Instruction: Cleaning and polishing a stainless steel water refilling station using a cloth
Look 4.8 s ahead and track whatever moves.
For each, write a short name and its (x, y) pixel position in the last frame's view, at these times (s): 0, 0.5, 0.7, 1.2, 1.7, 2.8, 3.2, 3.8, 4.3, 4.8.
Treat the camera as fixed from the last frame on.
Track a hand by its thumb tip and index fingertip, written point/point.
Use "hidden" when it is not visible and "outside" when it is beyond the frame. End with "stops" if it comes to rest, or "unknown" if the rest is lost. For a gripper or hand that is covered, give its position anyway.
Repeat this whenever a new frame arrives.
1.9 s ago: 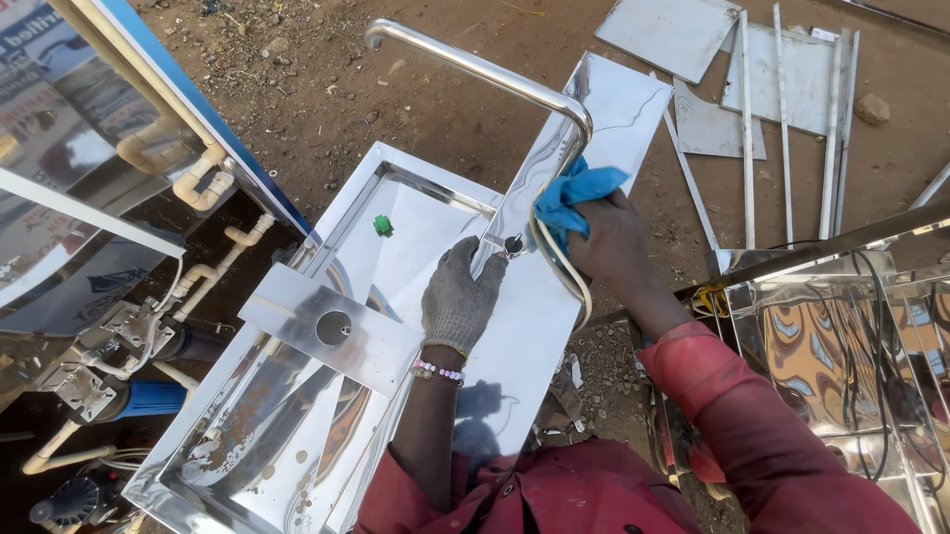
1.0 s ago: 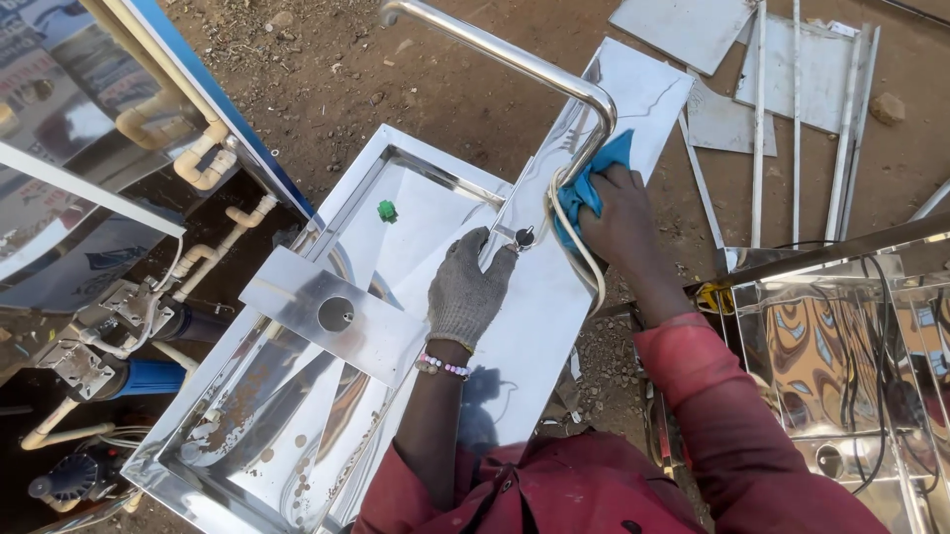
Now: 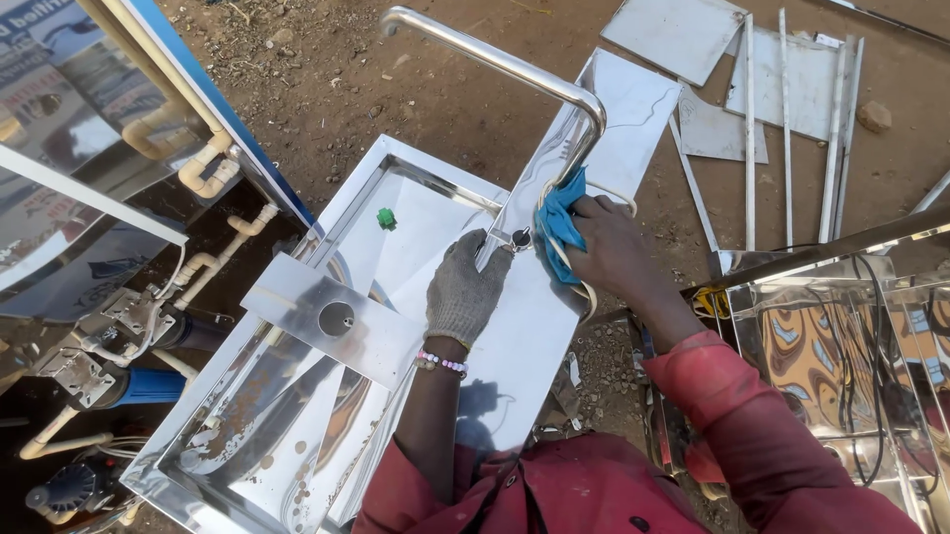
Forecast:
blue cleaning cloth: (558, 223) (578, 201) (573, 202) (565, 214) (578, 206) (512, 201) (471, 216) (491, 233) (531, 264) (515, 263)
left hand: (507, 246)/(482, 236) (506, 250)/(482, 239) (505, 248)/(480, 240) (503, 251)/(478, 242) (504, 247)/(480, 238) (479, 244)/(467, 230) (472, 241)/(447, 226) (459, 233)/(434, 235) (467, 230)/(449, 229) (470, 229)/(461, 227)
right hand: (571, 236)/(566, 237) (589, 212)/(587, 220) (589, 214)/(585, 223) (575, 229)/(574, 226) (582, 219)/(589, 227) (511, 246)/(517, 235) (498, 266)/(498, 249) (507, 270)/(502, 246) (550, 302)/(542, 276) (530, 306)/(520, 279)

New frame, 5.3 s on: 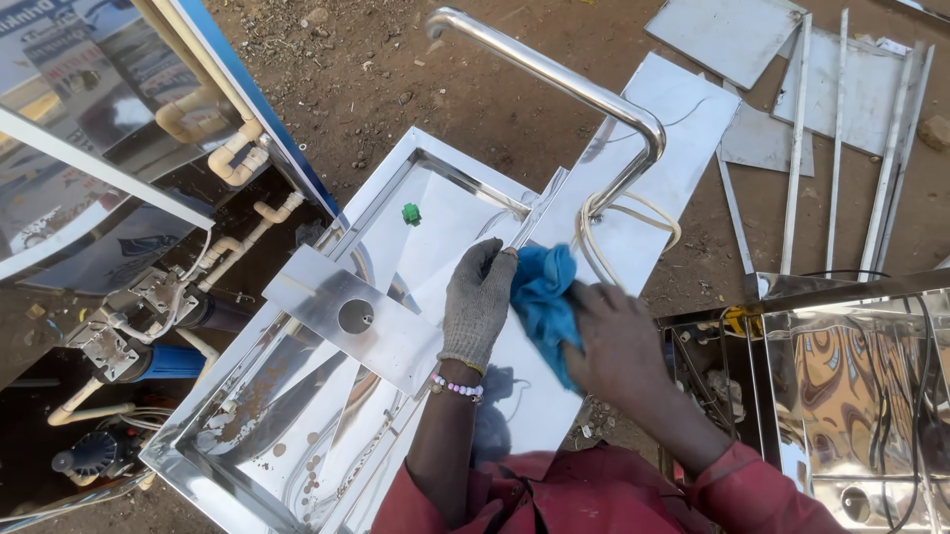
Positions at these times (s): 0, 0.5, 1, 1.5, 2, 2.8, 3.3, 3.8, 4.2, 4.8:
blue cleaning cloth: (545, 304) (542, 328) (581, 289) (595, 291) (566, 323) (665, 274) (612, 269) (696, 139) (714, 130) (609, 152)
left hand: (509, 246)/(497, 242) (511, 247)/(499, 243) (514, 251)/(501, 243) (516, 250)/(503, 242) (521, 250)/(506, 243) (524, 251)/(508, 243) (522, 255)/(506, 247) (525, 260)/(508, 250) (527, 260)/(510, 251) (524, 265)/(515, 257)
right hand: (571, 333)/(576, 306) (570, 355)/(570, 335) (589, 343)/(592, 319) (616, 334)/(613, 315) (596, 340)/(594, 319) (675, 289)/(662, 284) (627, 291)/(626, 270) (690, 182)/(698, 139) (684, 163)/(700, 124) (634, 170)/(629, 134)

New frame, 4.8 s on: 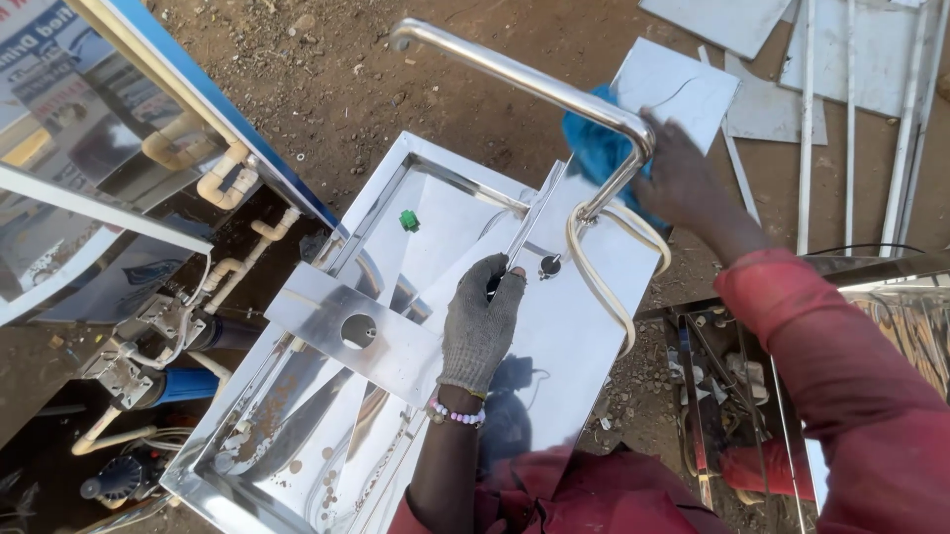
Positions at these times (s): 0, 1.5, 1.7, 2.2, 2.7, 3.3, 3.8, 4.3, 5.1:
blue cleaning cloth: (601, 144) (734, 97) (697, 184) (681, 170) (768, 218) (620, 246) (637, 240) (616, 275) (656, 235)
right hand: (629, 161)/(621, 123) (736, 94)/(732, 99) (709, 175)/(712, 197) (674, 174)/(692, 154) (748, 230)/(751, 232) (607, 264)/(629, 255) (631, 261)/(643, 220) (630, 298)/(629, 257) (664, 263)/(670, 253)

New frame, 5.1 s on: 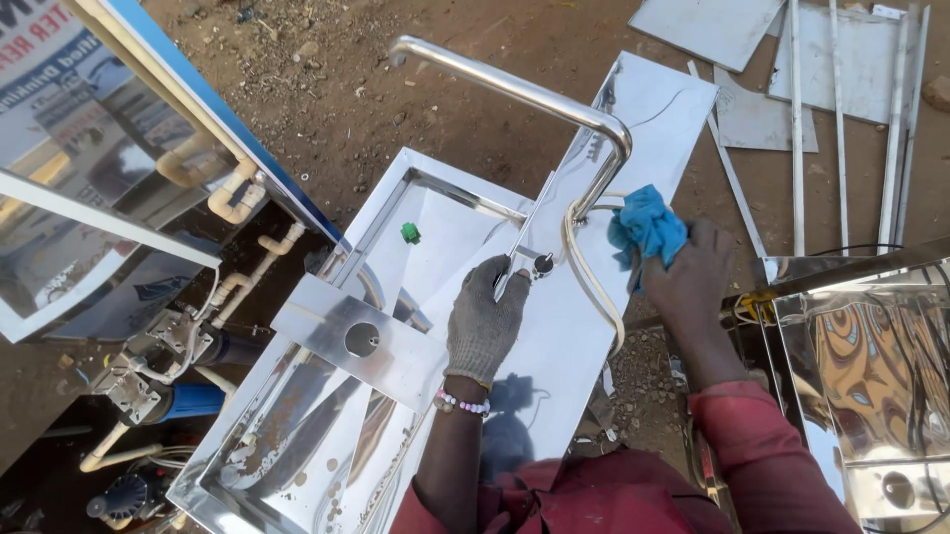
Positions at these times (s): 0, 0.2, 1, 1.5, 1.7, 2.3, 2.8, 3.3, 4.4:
blue cleaning cloth: (646, 230) (618, 285) (648, 248) (627, 276) (673, 281) (570, 303) (531, 361) (552, 313) (533, 332)
left hand: (522, 265)/(502, 257) (521, 266)/(500, 257) (518, 266)/(499, 258) (521, 269)/(502, 259) (520, 268)/(502, 258) (522, 270)/(508, 258) (519, 271)/(507, 259) (522, 271)/(508, 258) (541, 267)/(505, 236)
right hand: (655, 257)/(660, 247) (632, 299)/(629, 279) (662, 269)/(676, 265) (651, 293)/(642, 276) (661, 318)/(670, 283) (554, 339)/(566, 305) (534, 368)/(534, 311) (546, 348)/(548, 288) (524, 360)/(533, 287)

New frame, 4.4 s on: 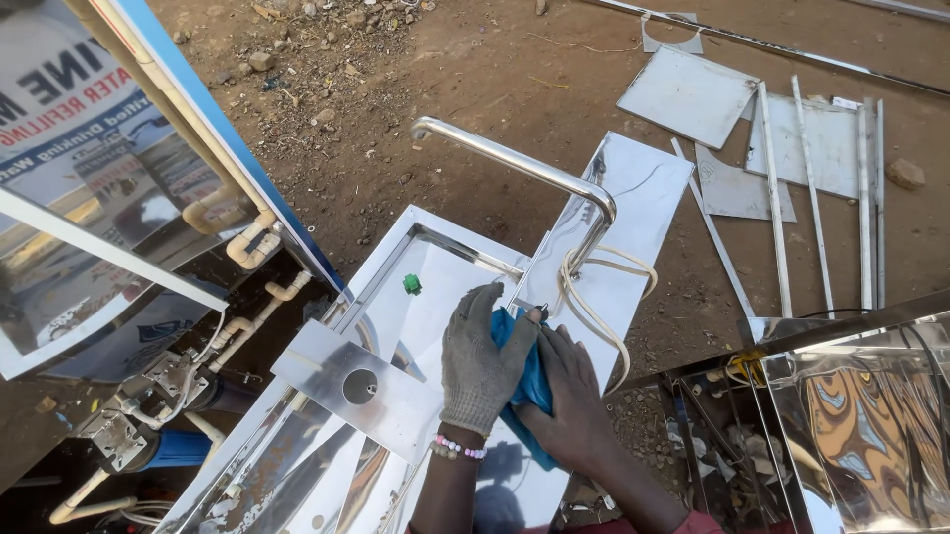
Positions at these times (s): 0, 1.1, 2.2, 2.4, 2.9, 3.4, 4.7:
blue cleaning cloth: (525, 380) (511, 459) (498, 453) (503, 414) (527, 391) (555, 397) (547, 387)
left hand: (532, 318)/(501, 290) (499, 365)/(473, 351) (462, 381)/(458, 345) (470, 390)/(463, 351) (546, 374)/(526, 334) (583, 391)/(562, 345) (572, 387)/(551, 344)
right hand: (517, 407)/(526, 338) (521, 454)/(517, 390) (497, 473)/(493, 412) (514, 413)/(515, 393) (566, 383)/(570, 337) (624, 341)/(562, 320) (603, 358)/(556, 339)

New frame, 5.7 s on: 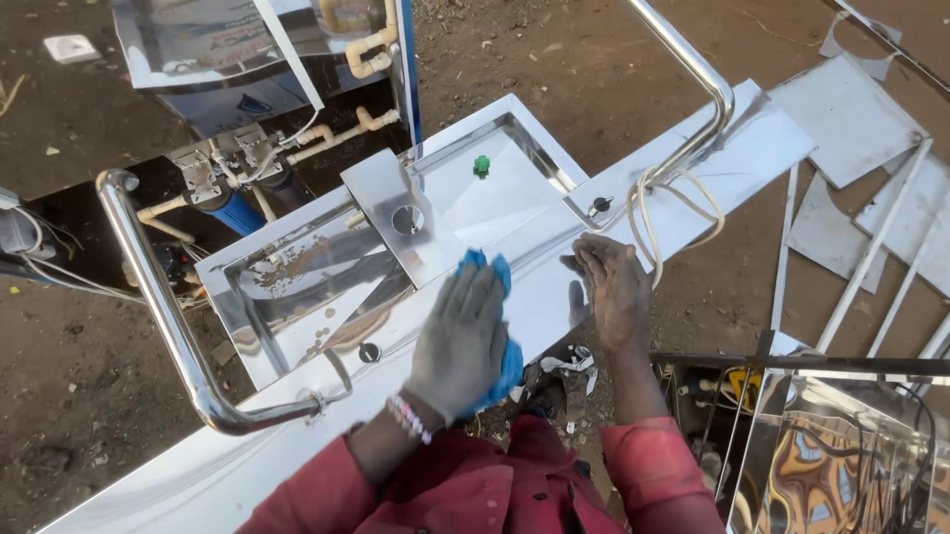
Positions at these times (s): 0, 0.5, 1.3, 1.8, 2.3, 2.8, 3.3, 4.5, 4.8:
blue cleaning cloth: (487, 334) (455, 335) (466, 315) (475, 298) (468, 317) (461, 319) (470, 297) (521, 316) (540, 280)
left hand: (506, 313)/(501, 271) (471, 315)/(471, 282) (482, 306)/(482, 274) (486, 288)/(484, 256) (481, 304)/(477, 274) (475, 299)/(472, 278) (477, 277)/(476, 266) (514, 285)/(516, 257) (450, 328)/(449, 297)
right hand: (633, 245)/(590, 234) (583, 258)/(561, 258) (547, 263)/(546, 246) (553, 265)/(549, 247) (550, 271)/(547, 254) (556, 271)/(549, 254) (556, 273)/(549, 254) (536, 291)/(553, 241) (529, 294)/(523, 267)

